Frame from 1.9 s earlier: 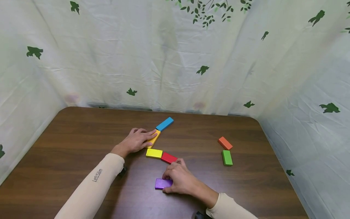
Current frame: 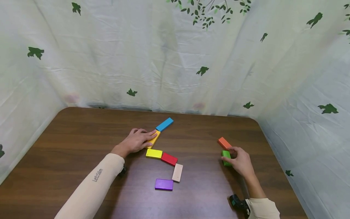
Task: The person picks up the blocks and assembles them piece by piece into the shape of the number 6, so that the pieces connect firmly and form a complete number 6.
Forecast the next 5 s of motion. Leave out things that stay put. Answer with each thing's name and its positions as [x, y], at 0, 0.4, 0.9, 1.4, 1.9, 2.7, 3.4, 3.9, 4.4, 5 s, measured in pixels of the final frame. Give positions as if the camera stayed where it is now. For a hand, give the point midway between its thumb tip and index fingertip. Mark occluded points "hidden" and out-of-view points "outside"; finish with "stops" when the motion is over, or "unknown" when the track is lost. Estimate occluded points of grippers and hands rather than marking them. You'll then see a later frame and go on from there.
green block: [226, 158] [225, 158] [224, 157] [219, 156] [208, 153] [189, 153] [168, 160] [154, 167] [146, 172] [145, 176]
right hand: [220, 154] [219, 155] [219, 158] [213, 156] [202, 154] [182, 154] [161, 160] [148, 168] [141, 172] [139, 177]

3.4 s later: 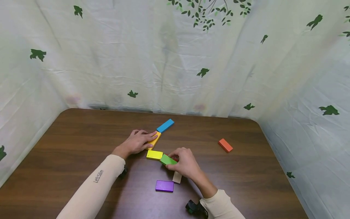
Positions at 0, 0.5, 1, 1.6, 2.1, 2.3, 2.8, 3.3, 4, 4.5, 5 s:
green block: [168, 161] [155, 168] [147, 174] [146, 178] stops
right hand: [162, 162] [149, 169] [141, 174] [140, 178] [140, 176] [140, 177] [140, 180] [140, 180] [141, 181] [153, 166] [195, 145]

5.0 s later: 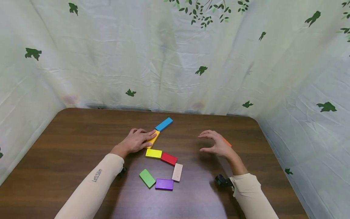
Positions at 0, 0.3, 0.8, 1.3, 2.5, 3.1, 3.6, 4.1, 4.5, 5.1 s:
red-orange block: [227, 142] [227, 142] [225, 143] [225, 144] [223, 147] [210, 147] [191, 147] [173, 151] [160, 154] [146, 158]
right hand: [194, 144] [213, 140] [220, 145] [219, 144] [218, 147] [204, 147] [184, 148] [167, 151] [154, 155] [140, 159]

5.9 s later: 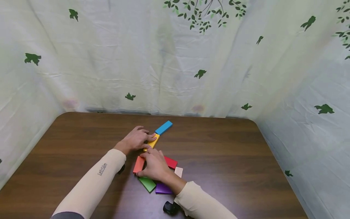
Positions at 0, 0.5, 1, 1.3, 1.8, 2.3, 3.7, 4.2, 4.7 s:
right hand: [133, 165] [131, 168] [130, 168] [131, 167] [132, 167] [132, 166] [141, 182] stops

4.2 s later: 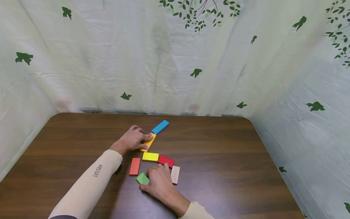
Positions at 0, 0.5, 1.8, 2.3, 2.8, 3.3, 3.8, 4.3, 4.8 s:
left hand: [146, 142] [146, 143] [145, 143] [137, 155] [132, 165] [130, 169] [130, 168] [130, 167] [130, 165]

